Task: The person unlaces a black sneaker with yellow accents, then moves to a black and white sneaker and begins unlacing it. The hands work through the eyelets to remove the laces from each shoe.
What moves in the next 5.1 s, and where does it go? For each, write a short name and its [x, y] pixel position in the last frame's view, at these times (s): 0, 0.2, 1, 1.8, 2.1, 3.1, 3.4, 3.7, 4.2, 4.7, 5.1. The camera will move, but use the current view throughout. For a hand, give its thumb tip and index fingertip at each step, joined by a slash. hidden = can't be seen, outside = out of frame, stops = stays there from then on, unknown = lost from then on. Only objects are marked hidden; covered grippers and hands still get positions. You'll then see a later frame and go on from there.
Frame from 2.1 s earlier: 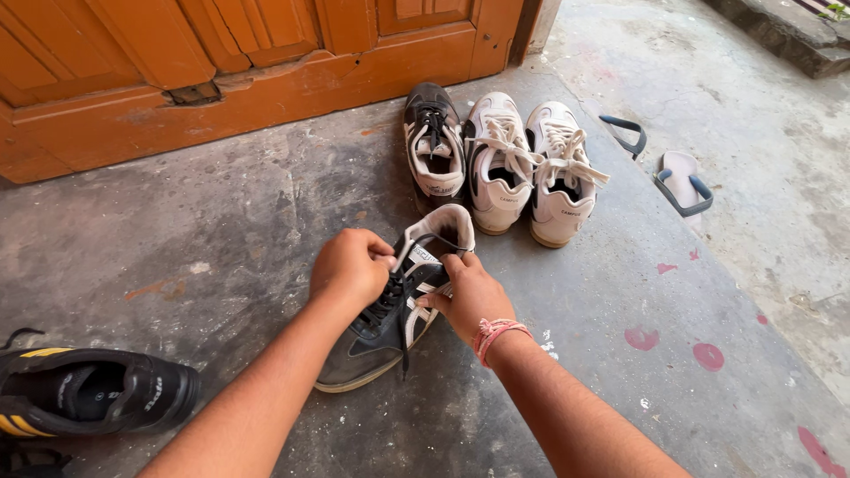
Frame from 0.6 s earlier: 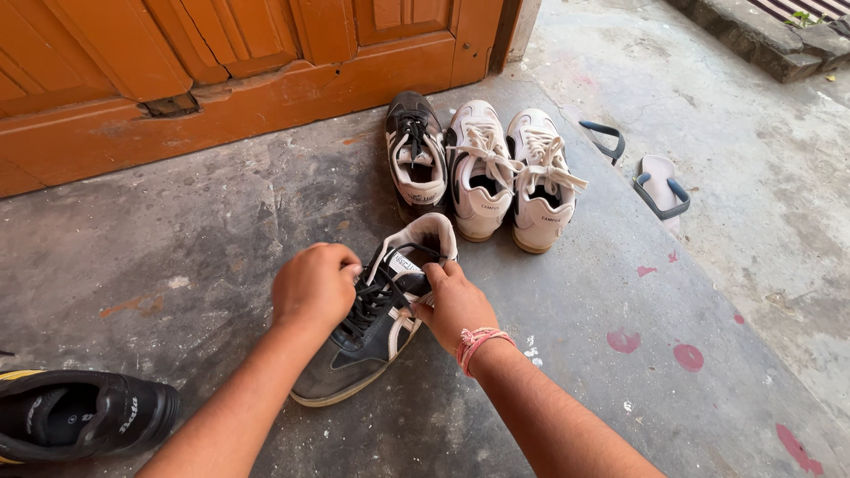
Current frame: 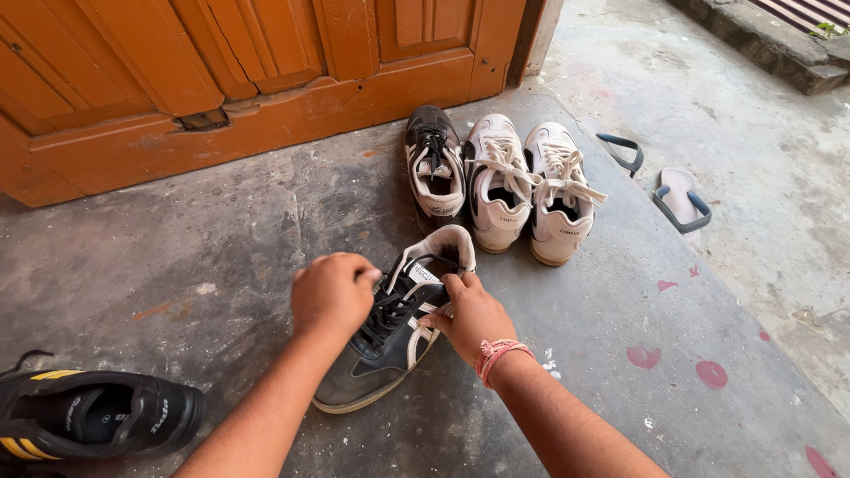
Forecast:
black shoelace: [385, 307] [378, 309] [401, 294] [386, 313] [411, 300] [398, 305] [396, 314] [386, 311] stops
left hand: [374, 272]/[369, 276] [324, 269]/[319, 273] [407, 306]/[404, 308] [403, 323]/[393, 321] [419, 309]/[402, 306] [424, 358]/[423, 349] [399, 313]/[377, 292] [416, 253]/[404, 275] [393, 282]/[379, 286] [373, 302]/[363, 309] [380, 286]/[381, 284]

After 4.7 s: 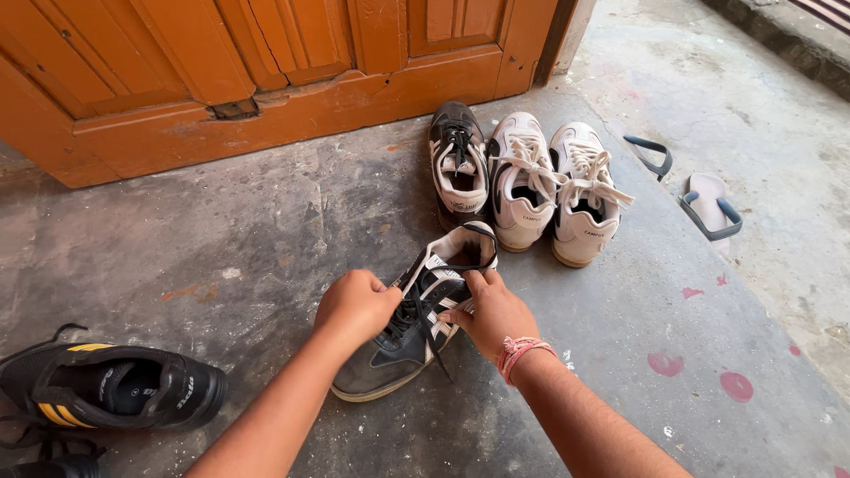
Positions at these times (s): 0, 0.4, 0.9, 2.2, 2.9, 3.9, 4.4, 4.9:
black shoelace: [408, 307] [403, 308] [404, 307] [408, 305] [423, 278] [428, 288] [412, 303] [410, 306]
left hand: [393, 294]/[383, 301] [401, 279]/[402, 277] [410, 276]/[402, 267] [406, 275]/[403, 269] [428, 297]/[417, 289] [431, 306]/[420, 307] [427, 308]/[411, 310] [425, 302]/[427, 313]

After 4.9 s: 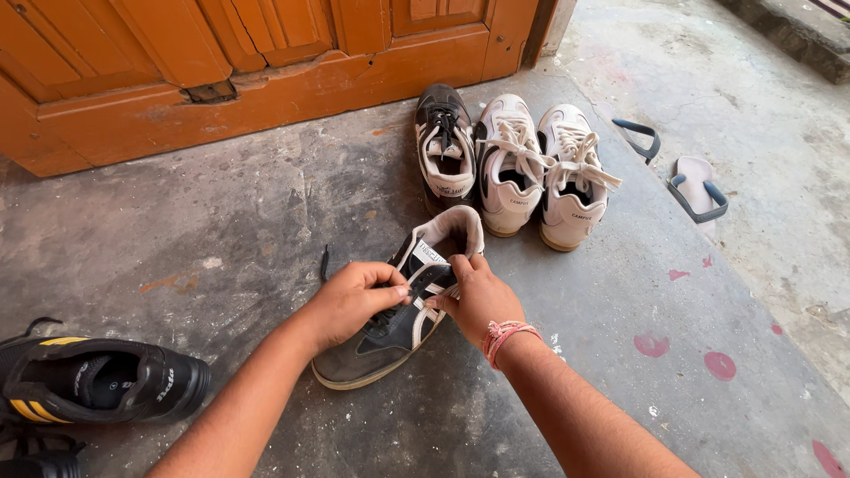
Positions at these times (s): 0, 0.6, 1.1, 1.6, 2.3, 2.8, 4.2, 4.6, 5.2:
black shoelace: [393, 295] [414, 280] [381, 292] [338, 283] [392, 297] [394, 295] [392, 294] [389, 294] [385, 296]
left hand: [408, 290]/[411, 301] [422, 288]/[409, 289] [408, 283]/[410, 285] [470, 240]/[489, 232] [410, 260]/[398, 267] [398, 257]/[386, 258] [372, 274]/[378, 271] [363, 264]/[371, 259] [345, 281]/[344, 285]

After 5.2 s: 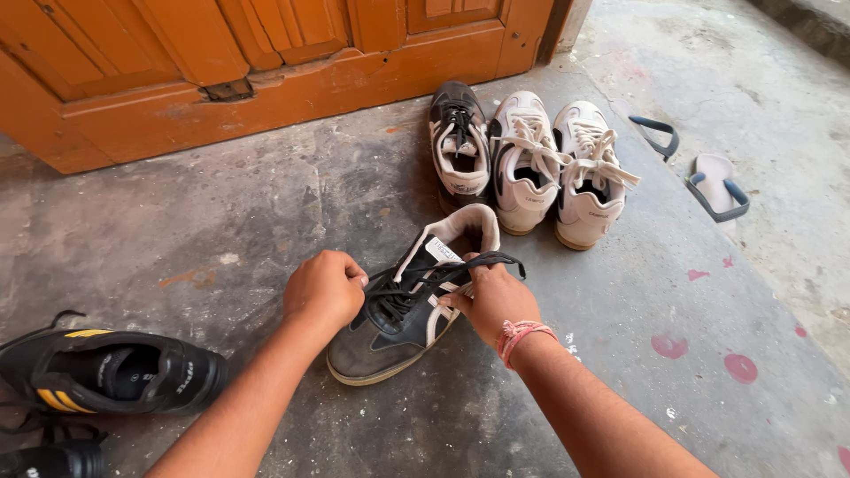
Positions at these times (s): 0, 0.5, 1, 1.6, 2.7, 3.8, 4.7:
black shoelace: [400, 292] [398, 290] [399, 293] [397, 295] [400, 295] [413, 285] [419, 283]
left hand: [361, 277]/[359, 281] [371, 269]/[371, 269] [390, 270]/[389, 267] [384, 260]/[383, 250] [391, 270]/[383, 271] [414, 302]/[413, 307] [437, 305]/[414, 292]
right hand: [440, 302]/[467, 259] [438, 304]/[469, 264] [440, 303]/[471, 265] [440, 302]/[470, 273] [442, 304]/[469, 268] [441, 303]/[469, 267] [439, 337]/[469, 263]

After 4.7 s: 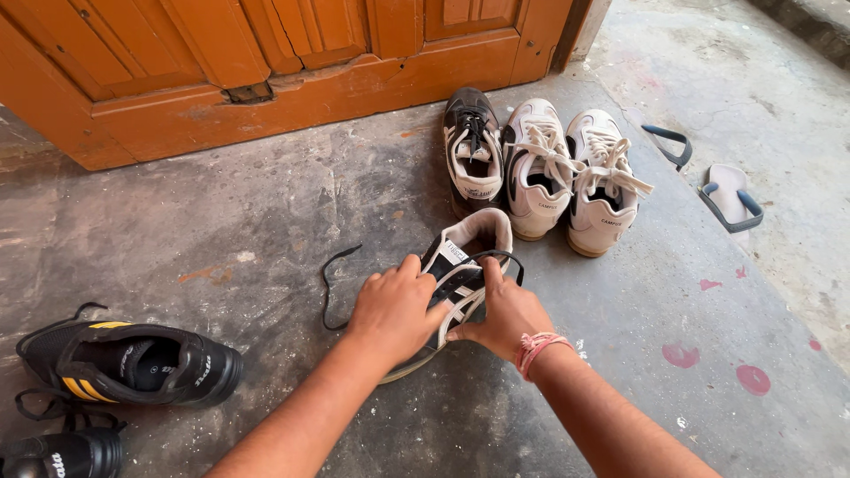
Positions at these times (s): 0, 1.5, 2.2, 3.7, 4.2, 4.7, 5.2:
black shoelace: [433, 285] [419, 297] [417, 290] [356, 319] [414, 312] [422, 308] [420, 297]
left hand: [450, 308]/[428, 295] [424, 306]/[423, 306] [438, 307]/[420, 310] [468, 300]/[474, 298] [404, 294]/[392, 295] [495, 237]/[481, 247] [488, 234]/[489, 252]
right hand: [451, 340]/[482, 267] [450, 341]/[490, 277] [451, 339]/[488, 277] [456, 334]/[491, 284] [453, 343]/[493, 286] [451, 339]/[490, 270] [451, 338]/[488, 289]

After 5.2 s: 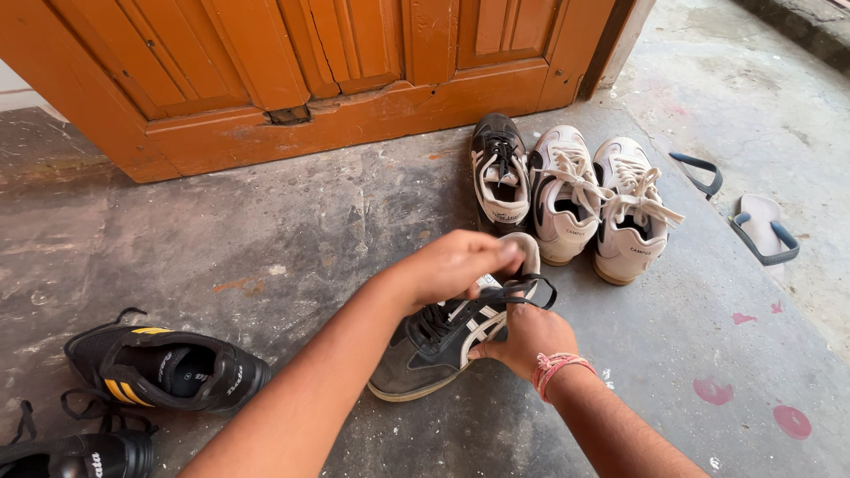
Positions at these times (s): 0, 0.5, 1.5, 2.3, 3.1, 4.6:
left hand: [511, 255]/[511, 273] [449, 327]/[425, 306] [430, 302]/[421, 299] [424, 294]/[422, 293] [398, 293]/[402, 293] [373, 299]/[371, 295]

